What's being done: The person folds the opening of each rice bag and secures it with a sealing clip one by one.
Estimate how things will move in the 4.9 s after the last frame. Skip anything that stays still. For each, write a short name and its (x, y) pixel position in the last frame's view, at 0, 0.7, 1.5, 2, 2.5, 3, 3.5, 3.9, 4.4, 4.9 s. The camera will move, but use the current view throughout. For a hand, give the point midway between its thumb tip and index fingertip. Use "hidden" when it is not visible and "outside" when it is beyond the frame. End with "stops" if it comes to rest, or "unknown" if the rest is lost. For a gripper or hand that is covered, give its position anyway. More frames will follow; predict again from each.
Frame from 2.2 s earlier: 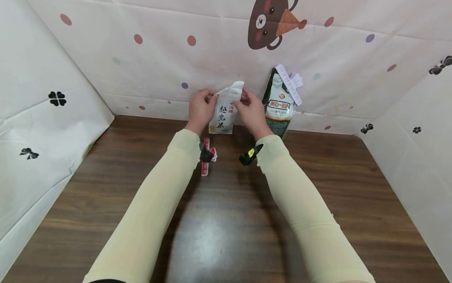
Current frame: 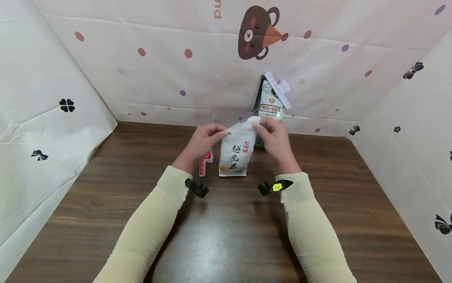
white rice bag: (237, 150) (238, 157) stops
left hand: (229, 133) (230, 140) (231, 140) (236, 144) (237, 145) (237, 145) (236, 145) (236, 145) (233, 147) (226, 144)
right hand: (255, 123) (257, 132) (257, 128) (246, 136) (244, 137) (245, 137) (240, 138) (243, 137) stops

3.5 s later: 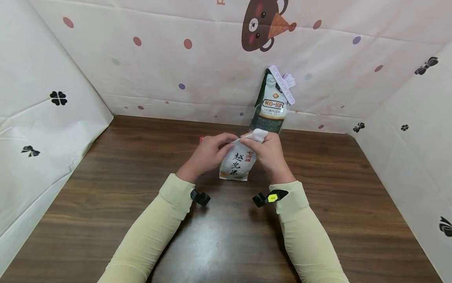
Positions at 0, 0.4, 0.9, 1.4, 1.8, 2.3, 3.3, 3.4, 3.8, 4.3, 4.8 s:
red and white sealing clip: (201, 139) (201, 139) (201, 139) (201, 139) (201, 139) (201, 139) (206, 164) (206, 164) (210, 149) stops
left hand: (238, 143) (238, 143) (235, 145) (227, 142) (220, 143) (217, 146) (215, 152) (215, 152) (212, 151) (210, 154) (205, 153)

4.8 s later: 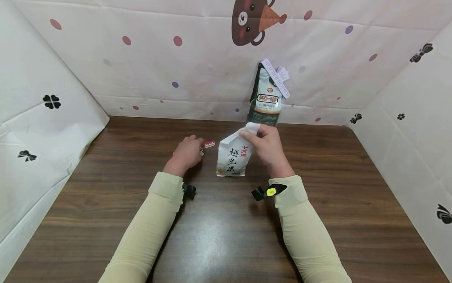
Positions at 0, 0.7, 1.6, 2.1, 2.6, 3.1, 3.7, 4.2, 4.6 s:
left hand: (201, 151) (199, 145) (197, 147) (196, 146) (196, 144) (198, 142) (201, 141) stops

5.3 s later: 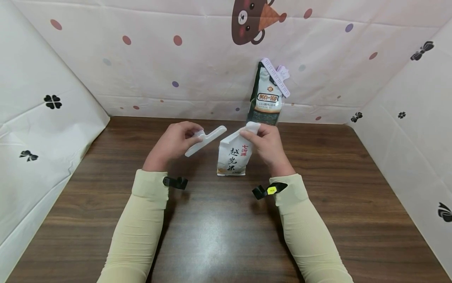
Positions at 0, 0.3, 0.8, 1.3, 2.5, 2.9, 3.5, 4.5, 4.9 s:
red and white sealing clip: (205, 140) (205, 139) (207, 139) (210, 139) (216, 139) (216, 140) (217, 143) (218, 144) (221, 143)
left hand: (202, 135) (202, 135) (203, 135) (205, 134) (212, 135) (213, 136) (212, 137) (214, 138) (217, 137)

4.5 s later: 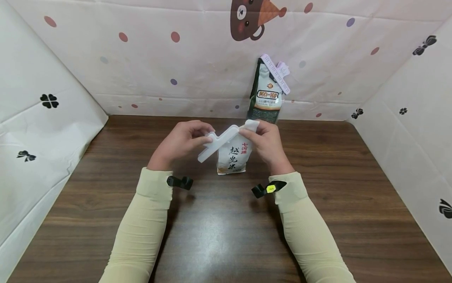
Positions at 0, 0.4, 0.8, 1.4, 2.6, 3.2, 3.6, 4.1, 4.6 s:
red and white sealing clip: (218, 142) (220, 142) (223, 140) (228, 137) (231, 133) (230, 133) stops
left hand: (213, 136) (216, 136) (219, 135) (225, 131) (229, 129) (225, 150) (227, 153) stops
right hand: (242, 127) (244, 130) (244, 130) (243, 129) (242, 130) (242, 130) (241, 133) (244, 144) (243, 148)

